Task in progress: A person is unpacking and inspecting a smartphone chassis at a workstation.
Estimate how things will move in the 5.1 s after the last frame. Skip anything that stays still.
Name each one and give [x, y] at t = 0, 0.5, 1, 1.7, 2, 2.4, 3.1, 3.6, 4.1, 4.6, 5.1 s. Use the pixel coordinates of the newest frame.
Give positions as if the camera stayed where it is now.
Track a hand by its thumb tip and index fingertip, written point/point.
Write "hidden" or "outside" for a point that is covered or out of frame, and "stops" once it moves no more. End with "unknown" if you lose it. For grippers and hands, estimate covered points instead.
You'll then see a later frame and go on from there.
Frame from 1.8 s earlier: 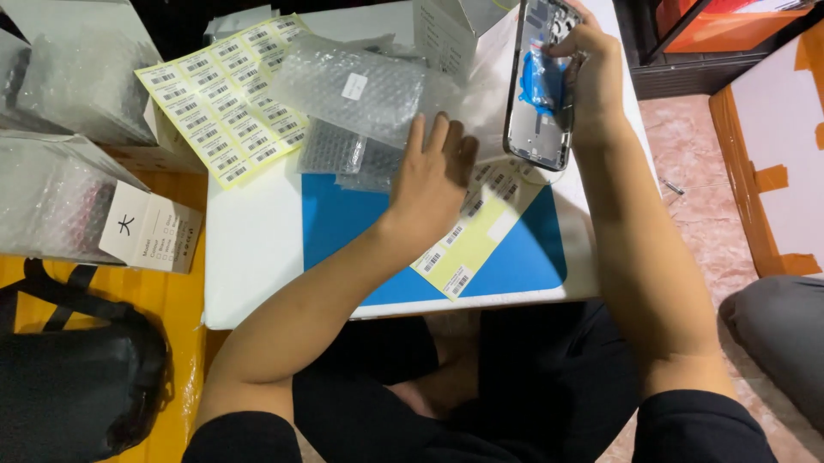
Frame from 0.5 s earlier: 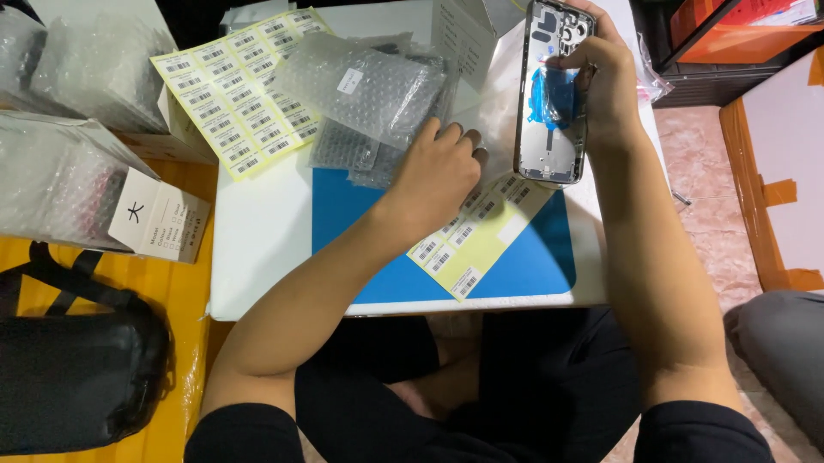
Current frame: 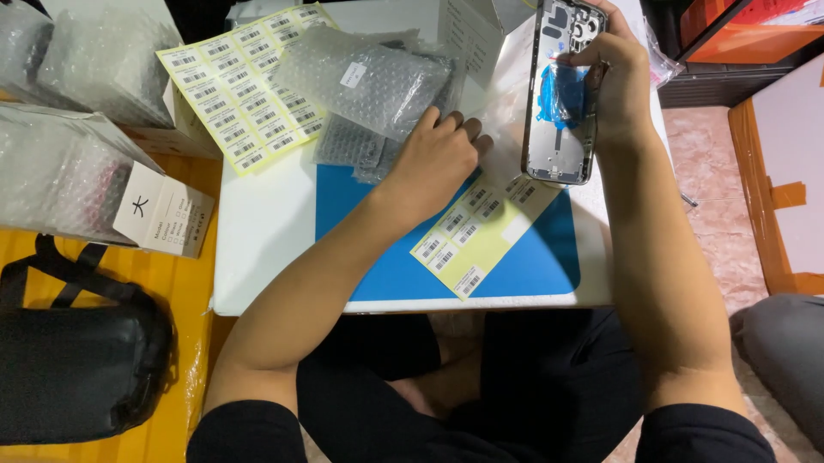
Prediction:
clear plastic sleeve with white hang tab: [507, 116] [507, 116] [507, 116] [504, 119] [502, 131] [476, 135] [371, 37] [383, 59] [389, 95] [385, 95] [390, 87]
left hand: [451, 158]/[472, 156] [479, 152]/[469, 166] [459, 161]/[477, 171] [456, 165]/[457, 174] [447, 185]/[447, 186] [403, 155]/[399, 162] [256, 9]/outside [309, 40]/[287, 10] [480, 161]/[453, 94] [457, 150]/[460, 143] [453, 97]/[448, 100]
right hand: [582, 61]/[572, 5] [584, 60]/[573, 5] [581, 63]/[569, 12] [578, 65]/[565, 6] [583, 65]/[568, 1] [590, 57]/outside [599, 51]/[584, 2] [596, 52]/[584, 6] [590, 59]/outside stops

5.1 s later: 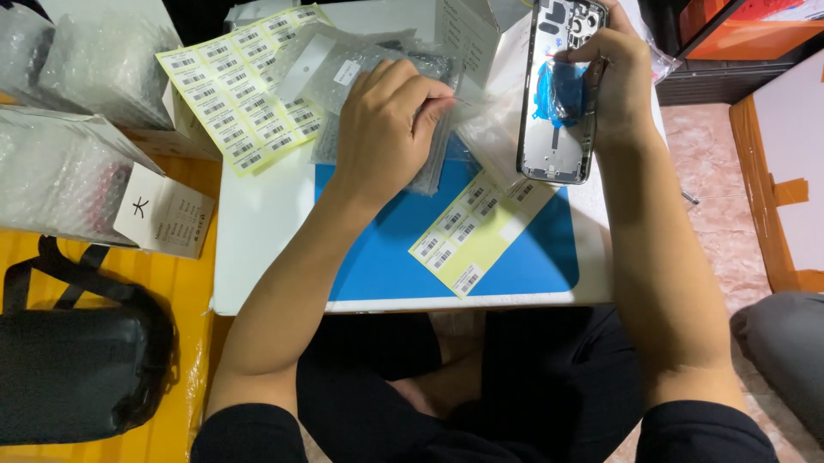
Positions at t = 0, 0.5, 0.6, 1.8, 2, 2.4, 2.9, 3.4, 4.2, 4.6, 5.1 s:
smartphone chassis: [561, 90] [560, 92] [559, 91] [550, 95] [551, 93] [551, 96] [553, 97] [555, 100] [540, 121] [530, 142] [548, 152]
clear plastic sleeve with white hang tab: [386, 87] [391, 86] [394, 91] [393, 108] [387, 104] [383, 106] [396, 108] [403, 82] [379, 90] [363, 87] [365, 82]
left hand: [450, 98]/[445, 100] [432, 80]/[429, 86] [430, 80]/[428, 83] [442, 88]/[440, 94] [449, 94]/[438, 100] [450, 95]/[425, 108] [445, 93]/[438, 85] [444, 84]/[436, 84] [453, 92]/[426, 115] [431, 82]/[400, 95] [431, 81]/[400, 97]
right hand: [581, 57]/[568, 2] [577, 58]/outside [577, 58]/outside [566, 66]/[559, 10] [565, 64]/[560, 9] [566, 66]/[559, 7] [566, 70]/[560, 8] [566, 71]/[562, 6] [545, 94]/[531, 4] [514, 111]/[507, 21] [523, 126]/[500, 46]

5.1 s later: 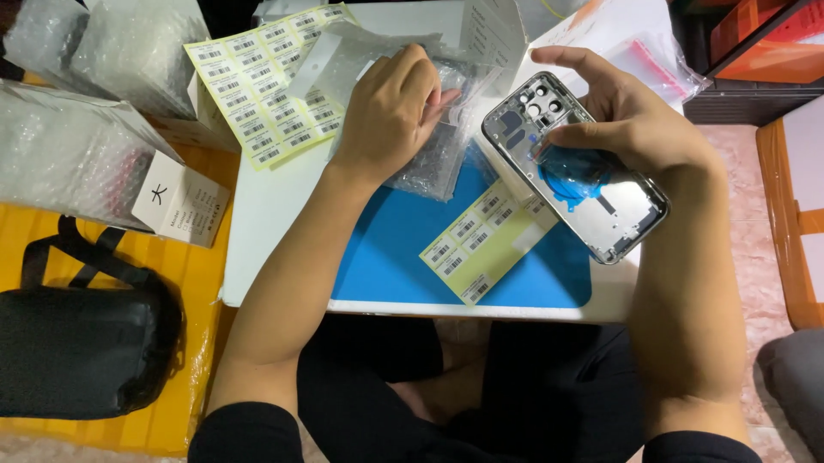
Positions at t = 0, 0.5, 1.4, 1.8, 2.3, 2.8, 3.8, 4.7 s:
smartphone chassis: [574, 167] [574, 182] [559, 189] [557, 181] [554, 182] [538, 179] [521, 198] [516, 212]
clear plastic sleeve with white hang tab: [393, 85] [402, 84] [401, 102] [400, 83] [369, 131] [367, 165] [370, 184] [380, 200]
left hand: [458, 87]/[427, 102] [463, 93]/[425, 99] [462, 140]/[444, 94] [442, 104]/[430, 98] [375, 134]/[367, 137] [395, 175]/[386, 171] [419, 198]/[417, 186] [438, 203]/[440, 197]
right hand: [550, 139]/[532, 57] [546, 163]/[514, 75] [531, 167]/[494, 105] [536, 155]/[509, 87] [533, 164]/[506, 63] [515, 165]/[488, 77] [500, 197]/[459, 131] [491, 212]/[458, 164]

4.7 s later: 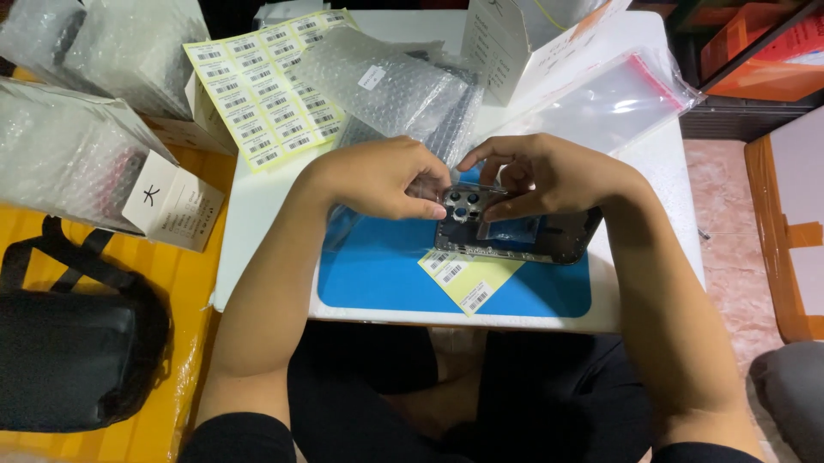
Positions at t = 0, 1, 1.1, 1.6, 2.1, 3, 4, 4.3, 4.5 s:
smartphone chassis: [518, 223] [527, 152] [529, 130] [490, 153] [492, 164] [451, 91] [439, 92] [442, 88] [429, 84]
clear plastic sleeve with white hang tab: [380, 208] [471, 40] [479, 13] [440, 57] [438, 69] [386, 65] [397, 69] [403, 64] [402, 59]
left hand: [439, 212]/[441, 206] [258, 106]/[311, 53] [259, 111]/[323, 90] [447, 94]/[483, 51] [465, 105]/[489, 96] [355, 42]/[382, 52] [460, 98]/[489, 97] [482, 117]/[489, 117] [440, 90]/[456, 69]
right hand: [493, 223]/[459, 174] [531, 131]/[530, 115] [541, 105]/[543, 93] [497, 133]/[490, 114] [480, 127]/[483, 129] [549, 141]/[519, 67] [517, 149]/[516, 61] [515, 160]/[505, 69] [505, 161]/[494, 73]

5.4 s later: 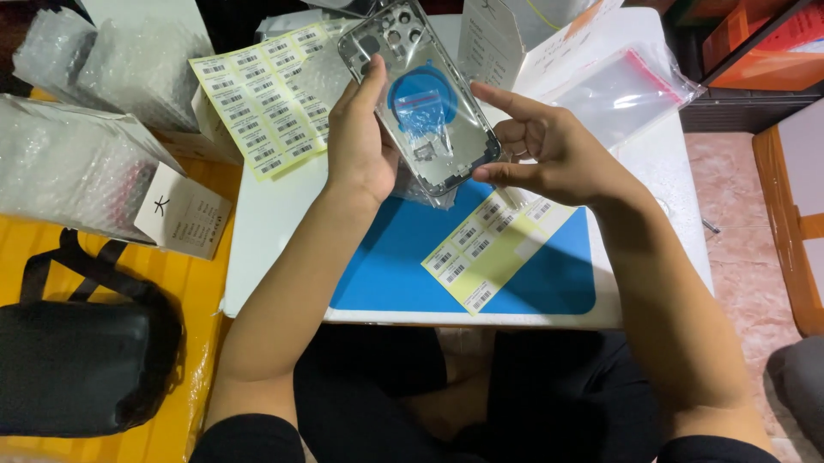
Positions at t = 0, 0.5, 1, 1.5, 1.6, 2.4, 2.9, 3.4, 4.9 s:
smartphone chassis: [420, 98] [421, 101] [426, 99] [424, 105] [425, 103] [421, 100] [430, 101] [436, 108] [486, 183]
clear plastic sleeve with white hang tab: [407, 84] [412, 92] [419, 93] [419, 103] [419, 101] [416, 97] [425, 101] [430, 108] [483, 175]
left hand: [377, 59]/[389, 57] [350, 62]/[360, 60] [349, 55]/[368, 46] [344, 42]/[360, 41] [348, 45]/[362, 47] [364, 48]/[372, 40] [337, 40]/[361, 27] [325, 45]/[332, 27] [427, 85]/[428, 81]
right hand: [480, 179]/[471, 84] [497, 171]/[478, 104] [494, 168]/[478, 79] [495, 165]/[480, 84] [494, 163]/[481, 85] [504, 156]/[491, 120] [508, 135]/[499, 113] [515, 144]/[509, 155] [493, 120]/[492, 133]

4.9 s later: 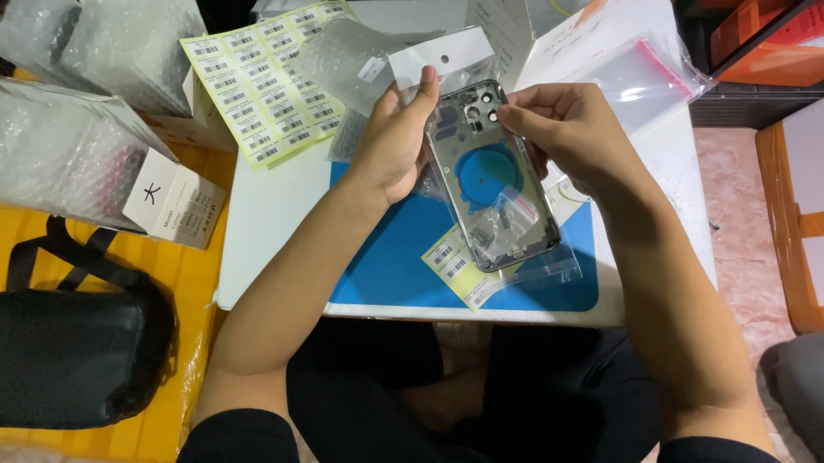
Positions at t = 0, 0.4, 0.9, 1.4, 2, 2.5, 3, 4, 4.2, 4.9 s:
smartphone chassis: [491, 176] [496, 165] [500, 153] [491, 129] [462, 98] [460, 88] [448, 82] [425, 86] stops
clear plastic sleeve with white hang tab: [488, 167] [496, 160] [500, 147] [491, 129] [463, 103] [463, 95] [452, 89] [426, 92] stops
left hand: [433, 72]/[433, 68] [434, 85]/[455, 77] [453, 83]/[458, 75] [435, 82]/[420, 67] [422, 65]/[426, 52] [424, 64]/[425, 50] [412, 59]/[413, 45] [383, 46]/[400, 63] [385, 49]/[398, 68] [437, 134]/[388, 205]
right hand: [500, 110]/[499, 123] [511, 98]/[509, 107] [522, 79]/[516, 76] [533, 82]/[518, 63] [522, 198]/[490, 95] [510, 178]/[493, 131] [517, 168]/[497, 129] [494, 144]/[493, 130] [484, 165]/[473, 147] [479, 149]/[477, 141]

